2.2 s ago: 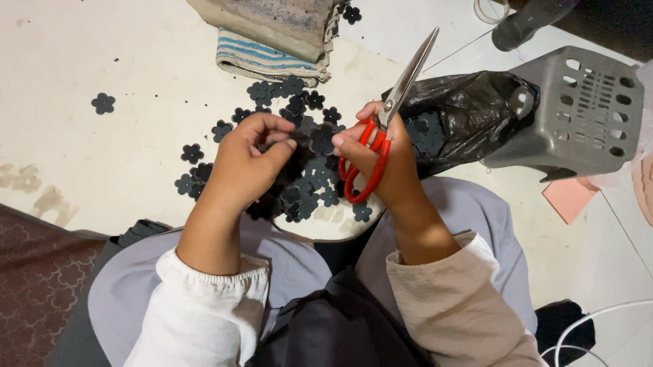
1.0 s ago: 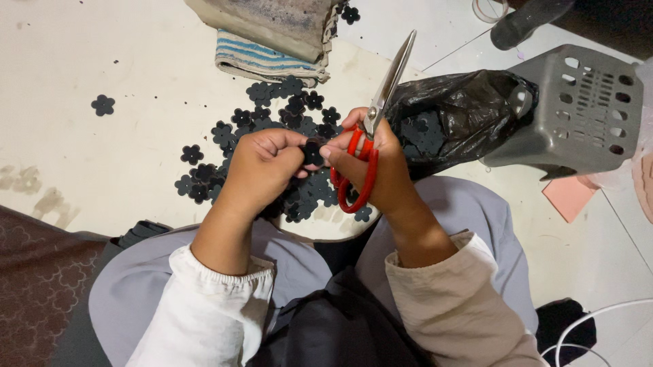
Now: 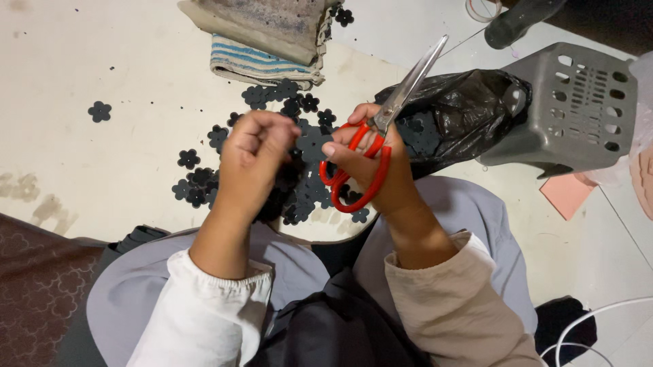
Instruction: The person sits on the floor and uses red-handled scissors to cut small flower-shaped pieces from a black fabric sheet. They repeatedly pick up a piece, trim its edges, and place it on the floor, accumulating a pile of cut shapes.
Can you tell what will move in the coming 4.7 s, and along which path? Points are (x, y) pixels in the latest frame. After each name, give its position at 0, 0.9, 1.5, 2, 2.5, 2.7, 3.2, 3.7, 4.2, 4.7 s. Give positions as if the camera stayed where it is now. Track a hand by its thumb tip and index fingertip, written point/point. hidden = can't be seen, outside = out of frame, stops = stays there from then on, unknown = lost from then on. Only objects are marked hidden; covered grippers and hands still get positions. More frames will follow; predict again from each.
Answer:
red-handled scissors: (377, 125) (375, 123) (372, 125) (470, 93) (407, 101) (382, 106) (366, 121) (364, 127) (352, 134) (349, 134)
black flower cutout: hidden hidden hidden hidden (286, 133) (289, 136) (301, 149) (309, 141) (301, 152) (304, 158)
left hand: (286, 129)/(291, 124) (311, 148)/(318, 155) (317, 153)/(317, 154) (295, 149)/(295, 141) (290, 127)/(288, 119) (286, 138)/(290, 125) (289, 158)/(294, 149) (292, 143)/(286, 120) (314, 155)/(309, 151) (292, 134)/(303, 158)
right hand: (330, 150)/(353, 122) (332, 143)/(352, 119) (331, 143)/(351, 119) (434, 103)/(462, 88) (373, 117)/(392, 97) (349, 126)/(365, 104) (327, 142)/(343, 121) (324, 153)/(340, 130) (315, 166)/(329, 134) (318, 168)/(330, 135)

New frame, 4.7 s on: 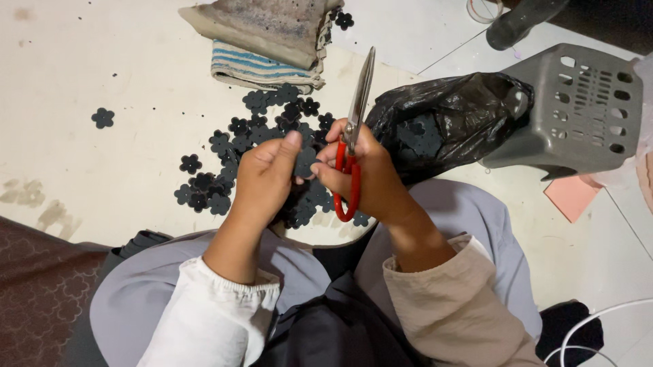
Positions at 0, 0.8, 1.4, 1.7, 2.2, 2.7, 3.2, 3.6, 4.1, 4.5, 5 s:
red-handled scissors: (350, 138) (370, 128) (370, 127) (370, 127) (372, 127) (367, 123) (369, 128) (376, 122) (477, 98) (401, 112) (357, 130)
black flower cutout: (305, 162) (319, 150) (318, 158) (317, 158) (318, 155) (317, 151) (313, 155) (321, 151) hidden hidden hidden
left hand: (293, 138)/(304, 161) (312, 150)/(318, 157) (304, 154)/(314, 155) (306, 157)/(315, 159) (303, 156)/(312, 153) (307, 155)/(308, 155) (307, 157)/(307, 159) (294, 137)/(308, 146) (287, 159)/(284, 146) (287, 166)/(281, 143) (300, 171)/(292, 158)
right hand: (319, 172)/(330, 139) (330, 155)/(348, 127) (328, 151)/(349, 127) (327, 151)/(348, 127) (331, 147)/(352, 124) (333, 149)/(348, 121) (329, 151)/(347, 127) (343, 150)/(357, 128) (433, 104)/(459, 97) (367, 129)/(388, 112) (324, 155)/(337, 134)

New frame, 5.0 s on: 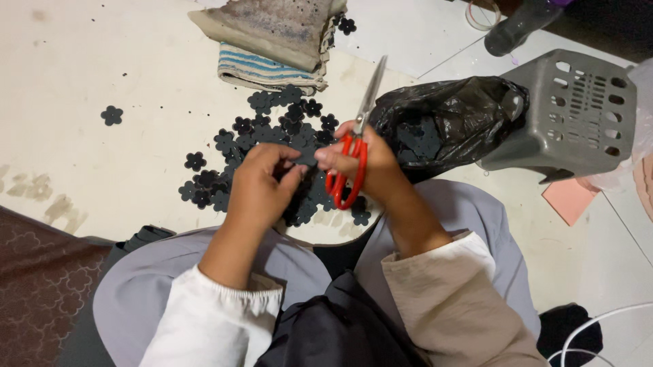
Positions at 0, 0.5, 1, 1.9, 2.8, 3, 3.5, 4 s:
left hand: (301, 170)/(294, 157) (295, 157)/(305, 164) (301, 160)/(304, 160) (296, 156)/(305, 161) (298, 165)/(303, 155) (290, 154)/(288, 138) (295, 153)/(297, 159) (301, 156)/(302, 159)

